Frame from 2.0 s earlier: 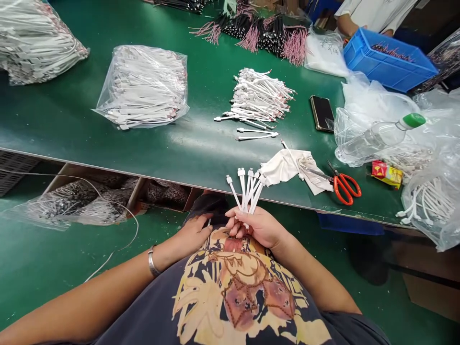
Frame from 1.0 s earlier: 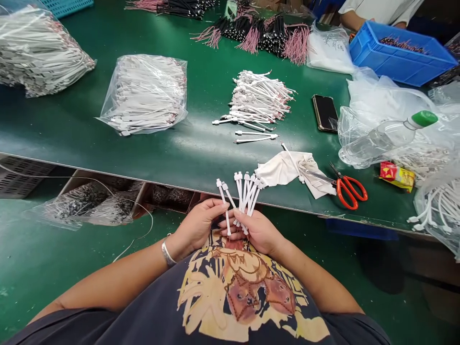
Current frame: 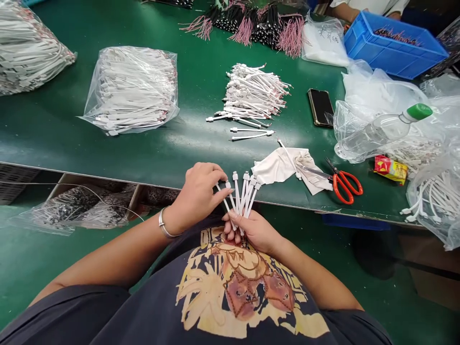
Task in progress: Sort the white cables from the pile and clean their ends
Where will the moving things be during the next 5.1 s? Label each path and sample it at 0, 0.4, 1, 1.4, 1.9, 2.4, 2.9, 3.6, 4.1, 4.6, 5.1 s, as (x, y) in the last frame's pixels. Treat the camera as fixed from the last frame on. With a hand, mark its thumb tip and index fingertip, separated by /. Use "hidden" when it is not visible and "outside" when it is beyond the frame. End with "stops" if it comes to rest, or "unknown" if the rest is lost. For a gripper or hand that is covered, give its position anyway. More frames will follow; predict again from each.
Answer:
white cable: (225, 203) (224, 192) (225, 194) (197, 172) stops
left hand: (229, 191)/(226, 183) (222, 165)/(216, 163) (221, 154)/(223, 155) (195, 143)/(191, 135) (234, 200)/(232, 220) (236, 202)/(231, 219) (240, 201)/(236, 220) (247, 205)/(243, 220) stops
right hand: (229, 212)/(224, 221) (229, 210)/(225, 220) (233, 201)/(221, 208) (232, 203)/(221, 209) (231, 213)/(222, 223) (236, 208)/(221, 222) (237, 211)/(221, 228) (237, 218)/(224, 233) (240, 215)/(223, 236) (232, 220)/(222, 225) (230, 223)/(223, 222)

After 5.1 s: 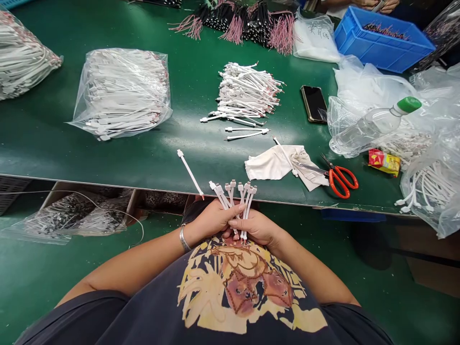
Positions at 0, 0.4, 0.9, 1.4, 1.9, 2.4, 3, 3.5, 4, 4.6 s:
bunch of white cables: (235, 201) (235, 201) (235, 204) (235, 201) (163, 158) (121, 117) hidden hidden hidden hidden
white cable: (190, 173) (190, 173) (190, 173) (190, 173) (190, 173) (190, 173) (204, 180) (217, 186) (215, 187) (212, 187)
slim metal knife: (312, 169) (312, 169) (312, 169) (312, 169) (312, 169) (312, 169) (305, 164) (304, 156) (237, 166) (231, 182)
left hand: (247, 206)/(243, 222) (247, 208)/(242, 219) (251, 217)/(255, 217) (228, 222)/(236, 174) (135, 158)/(145, 158) (125, 128)/(115, 110) (200, 153)/(194, 154) (229, 166)/(227, 168) (231, 170)/(230, 173) (228, 170)/(229, 172)
right hand: (229, 224)/(221, 223) (229, 224)/(222, 223) (228, 234)/(234, 243) (229, 220)/(228, 230) (223, 224)/(211, 209) (231, 230)/(220, 228) (308, 168)/(303, 165) (313, 159)/(308, 153) (241, 170)/(236, 177) (233, 177)/(235, 192)

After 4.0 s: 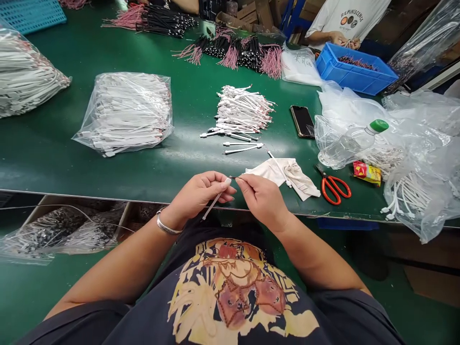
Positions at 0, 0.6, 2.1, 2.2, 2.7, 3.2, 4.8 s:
white cable: (216, 199) (212, 199) (212, 201) (213, 202) (212, 201) (213, 201) (149, 146)
slim metal knife: (235, 178) (229, 193) (233, 181) (231, 191) (231, 182) hidden (298, 173)
right hand: (239, 183)/(235, 189) (232, 189)/(235, 203) (237, 183)/(238, 193) (235, 187)/(237, 200) (238, 185)/(239, 194) (237, 189)/(239, 204) (304, 173)/(299, 175)

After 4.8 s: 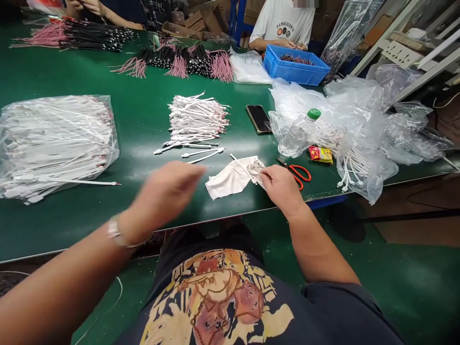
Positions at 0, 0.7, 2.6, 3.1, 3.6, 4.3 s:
white cable: (242, 167) (238, 158) (246, 184) (248, 178) (245, 177) (233, 177)
white cloth: (234, 177) (248, 169) (240, 179) (240, 179) (242, 175) (241, 174)
right hand: (264, 171)/(261, 174) (258, 159)/(260, 166) (313, 108)/(316, 106) (289, 137)/(281, 127) (240, 183)/(231, 177) (243, 182)/(234, 179)

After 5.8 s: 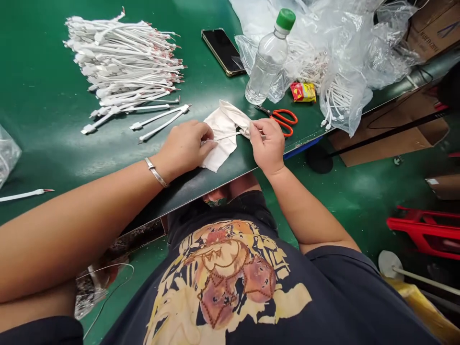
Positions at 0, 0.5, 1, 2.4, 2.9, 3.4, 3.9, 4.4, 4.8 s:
white cable: (226, 137) (223, 137) (224, 137) hidden (214, 142) (223, 138) (214, 133) (203, 142) (194, 107)
slim metal knife: hidden hidden hidden hidden hidden hidden (272, 194) (246, 124) (235, 137)
left hand: (215, 145)/(212, 142) (214, 144)/(212, 142) (216, 143)/(214, 141) (208, 133)/(212, 129) (174, 122)/(178, 123) (211, 145)/(210, 145) (199, 140)/(201, 143) (187, 169)/(191, 163) (193, 151)/(188, 149)
right hand: (254, 126)/(249, 126) (255, 127)/(251, 128) (255, 126)/(251, 129) (237, 200)/(238, 197) unknown

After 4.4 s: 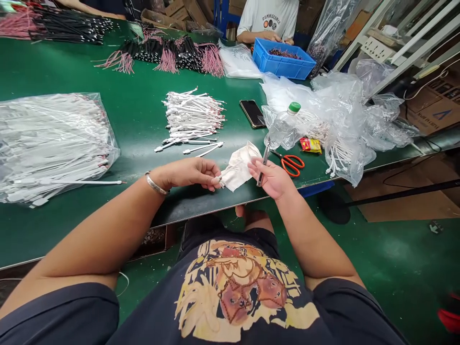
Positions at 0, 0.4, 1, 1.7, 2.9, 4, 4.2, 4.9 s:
white cable: (234, 168) (234, 146) (232, 168) (233, 163) (236, 166) (217, 173) (144, 191) hidden
slim metal knife: (264, 161) (255, 169) (231, 177) (233, 172) (229, 172) (268, 166) hidden hidden
left hand: (220, 183)/(221, 181) (227, 172)/(222, 171) (227, 173)/(223, 172) (224, 170)/(220, 170) (223, 172)/(220, 172) (191, 183)/(203, 179) (105, 199)/(118, 193) (113, 177)/(120, 169)
right hand: (254, 163)/(256, 161) (252, 175)/(243, 170) (238, 181)/(228, 174) (235, 174)/(227, 168) (228, 176)/(220, 171) (237, 169)/(235, 163) stops

